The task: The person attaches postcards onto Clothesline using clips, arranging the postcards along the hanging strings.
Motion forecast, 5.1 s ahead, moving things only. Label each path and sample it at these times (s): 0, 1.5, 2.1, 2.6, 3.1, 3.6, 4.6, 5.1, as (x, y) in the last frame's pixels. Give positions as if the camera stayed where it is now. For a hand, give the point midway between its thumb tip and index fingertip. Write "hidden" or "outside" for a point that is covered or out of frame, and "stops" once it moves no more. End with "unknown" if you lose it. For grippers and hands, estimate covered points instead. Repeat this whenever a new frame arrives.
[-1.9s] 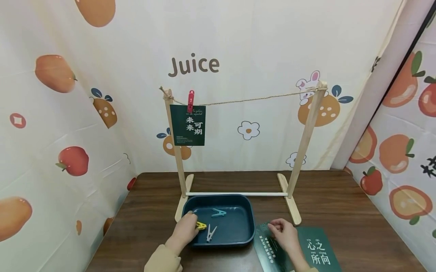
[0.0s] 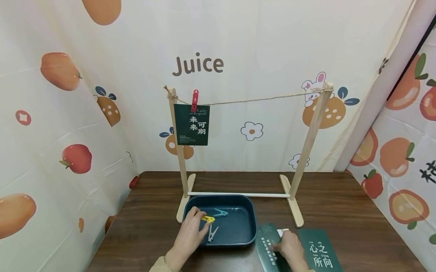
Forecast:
yellow clothespin: (208, 219) (212, 204) (215, 193) (216, 179) (216, 164) (216, 150) (222, 128) (223, 117)
dark green postcard with two columns of small text: (272, 249) (280, 244) (282, 228) (274, 210) (263, 196) (255, 185) (244, 161) (240, 150)
left hand: (208, 222) (212, 207) (214, 195) (215, 181) (215, 164) (217, 150) (223, 127) (225, 116)
right hand: (277, 249) (287, 245) (285, 225) (278, 209) (267, 196) (259, 184) (250, 159) (245, 147)

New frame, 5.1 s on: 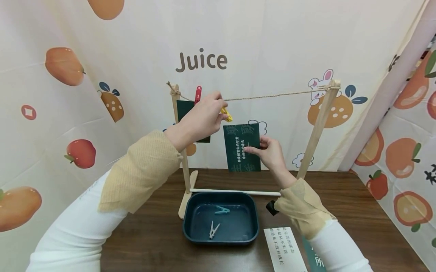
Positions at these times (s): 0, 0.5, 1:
yellow clothespin: (226, 115) (225, 101) (224, 95)
dark green postcard with two columns of small text: (243, 148) (239, 139) (235, 133)
left hand: (228, 114) (227, 99) (224, 92)
right hand: (248, 145) (244, 137) (240, 130)

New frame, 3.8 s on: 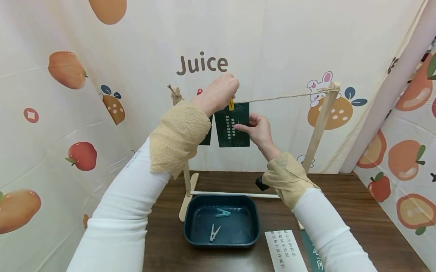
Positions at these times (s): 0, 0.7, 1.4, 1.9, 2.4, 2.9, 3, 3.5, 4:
left hand: (235, 96) (235, 98) (236, 97) (235, 96) (231, 102) (225, 123) (224, 128) (219, 156) (214, 179)
right hand: (237, 123) (237, 124) (243, 125) (252, 131) (251, 148) (252, 164) (252, 167) (252, 183) (253, 195)

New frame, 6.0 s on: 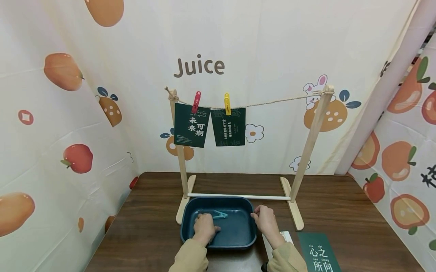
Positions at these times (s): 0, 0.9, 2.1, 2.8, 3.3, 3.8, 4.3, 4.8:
gray clothespin: hidden hidden hidden (210, 215) (213, 214) (216, 210) (218, 209) (220, 206)
left hand: (213, 227) (216, 230) (214, 226) (217, 216) (221, 214) (222, 211) (224, 209) (226, 207)
right hand: (254, 216) (254, 216) (260, 216) (278, 234) (286, 247) (288, 253) (289, 254) (292, 255)

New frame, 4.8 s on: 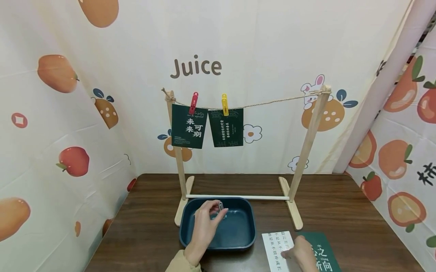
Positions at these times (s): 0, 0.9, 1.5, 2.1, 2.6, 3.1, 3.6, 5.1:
gray clothespin: (219, 207) (225, 195) (233, 183) (237, 171) (238, 156) (240, 140) (244, 125) (254, 101)
white postcard with black text: (281, 253) (283, 253) (287, 248) (288, 231) (287, 214) (284, 198) (281, 182) (270, 144)
left hand: (225, 208) (232, 196) (238, 184) (240, 169) (240, 154) (242, 136) (246, 120) (257, 94)
right hand: (292, 255) (290, 252) (292, 245) (292, 225) (290, 209) (287, 192) (285, 176) (274, 137)

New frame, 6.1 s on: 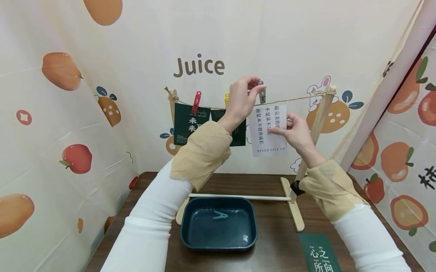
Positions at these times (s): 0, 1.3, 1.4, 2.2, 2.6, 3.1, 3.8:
gray clothespin: (262, 92) (265, 100) (265, 101) (265, 102) (265, 103) stops
left hand: (265, 84) (268, 86) (268, 86) (268, 90) (269, 92) (268, 92) (265, 89)

